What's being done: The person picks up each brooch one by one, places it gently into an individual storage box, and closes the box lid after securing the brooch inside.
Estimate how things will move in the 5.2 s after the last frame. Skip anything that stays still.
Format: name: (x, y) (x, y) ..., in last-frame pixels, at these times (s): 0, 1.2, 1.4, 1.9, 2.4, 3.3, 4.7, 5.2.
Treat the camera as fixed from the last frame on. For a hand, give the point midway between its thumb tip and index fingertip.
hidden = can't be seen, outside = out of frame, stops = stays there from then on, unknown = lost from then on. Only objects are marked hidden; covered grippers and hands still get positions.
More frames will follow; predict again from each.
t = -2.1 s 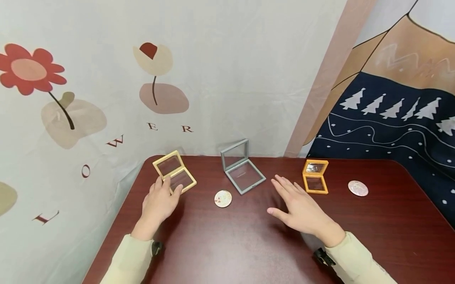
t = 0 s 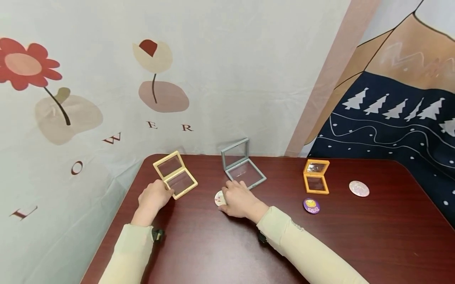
pale yellow hinged display box: (176, 174) (181, 186) (183, 188) (188, 192) (191, 196) (193, 200) stops
cream floral round brooch: (221, 199) (219, 194) (215, 194) (208, 195) (200, 199) (194, 208) stops
left hand: (162, 195) (166, 207) (168, 209) (172, 212) (173, 216) (174, 220) stops
right hand: (215, 202) (213, 196) (209, 196) (202, 197) (193, 201) (191, 212) (200, 187) (201, 180)

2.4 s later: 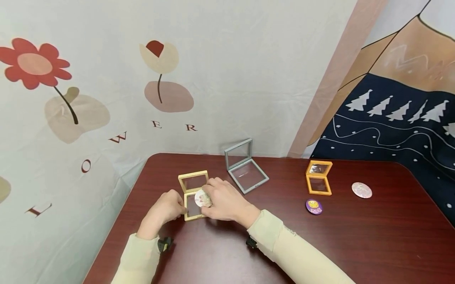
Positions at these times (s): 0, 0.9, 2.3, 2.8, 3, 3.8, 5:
pale yellow hinged display box: (194, 195) (197, 199) (199, 200) (199, 201) (199, 202) (199, 207) (198, 209)
cream floral round brooch: (203, 198) (197, 206) stops
left hand: (177, 214) (177, 218) (178, 218) (178, 218) (178, 218) (179, 218) (172, 223)
right hand: (197, 200) (194, 210) (204, 186) (204, 179) (204, 181) (203, 192) (204, 219)

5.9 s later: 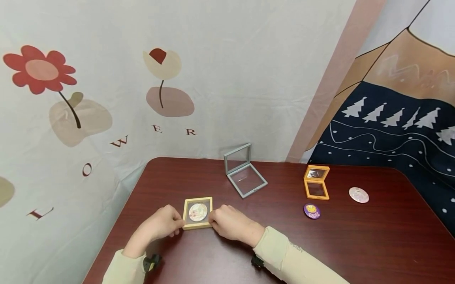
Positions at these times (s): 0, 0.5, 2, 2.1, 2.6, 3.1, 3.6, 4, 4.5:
left hand: (176, 228) (176, 229) (174, 228) (173, 226) (187, 205) (208, 196) (220, 186) (226, 184) (228, 189)
right hand: (208, 226) (209, 226) (277, 203) (285, 203) (319, 201) (341, 190) (347, 186) stops

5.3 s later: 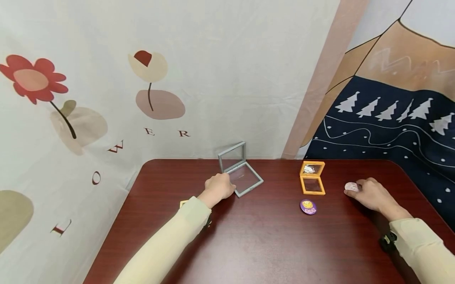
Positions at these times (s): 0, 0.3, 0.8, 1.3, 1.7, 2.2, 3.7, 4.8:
grey hinged display box: (240, 170) (240, 170) (240, 172) (240, 177) (241, 180) (242, 184) (243, 194) (243, 195)
pale pink round brooch: (352, 187) (351, 188) (354, 183) (353, 178) (347, 177) (331, 177) (262, 191) (243, 203)
left hand: (226, 187) (227, 188) (226, 190) (224, 195) (224, 198) (225, 201) (223, 211) (222, 212)
right hand: (349, 188) (348, 189) (349, 183) (346, 177) (339, 175) (323, 175) (253, 190) (237, 204)

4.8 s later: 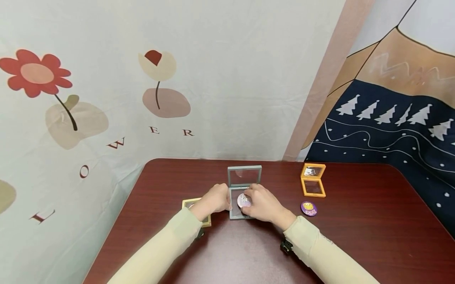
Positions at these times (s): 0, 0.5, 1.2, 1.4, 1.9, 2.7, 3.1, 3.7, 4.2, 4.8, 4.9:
left hand: (224, 209) (224, 209) (223, 209) (223, 209) (223, 210) (223, 210) (224, 209) (222, 210) (220, 210) (215, 205) (214, 203)
right hand: (239, 202) (237, 203) (252, 174) (251, 169) (250, 171) (254, 184) (255, 191) (255, 202) (256, 207) (254, 211) (254, 212)

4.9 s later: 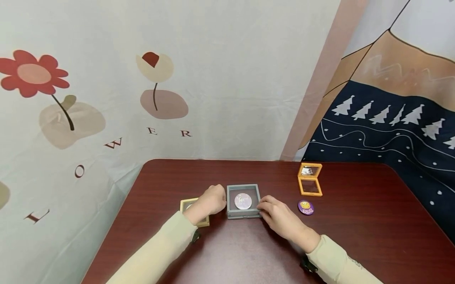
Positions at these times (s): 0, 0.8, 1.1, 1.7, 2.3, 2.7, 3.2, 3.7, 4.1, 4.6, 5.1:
purple and yellow round brooch: (306, 207) (306, 207) (306, 207) (306, 207) (306, 207) (306, 207) (306, 207) (306, 207) (309, 206) (320, 195) (325, 188)
left hand: (213, 203) (221, 212) (221, 215) (222, 216) (222, 216) (222, 215) (222, 216) (222, 212) (235, 201) (263, 186) (284, 182)
right hand: (252, 211) (253, 214) (253, 216) (254, 217) (259, 214) (282, 206) (298, 208) (298, 208) (301, 205) (310, 196) (317, 188)

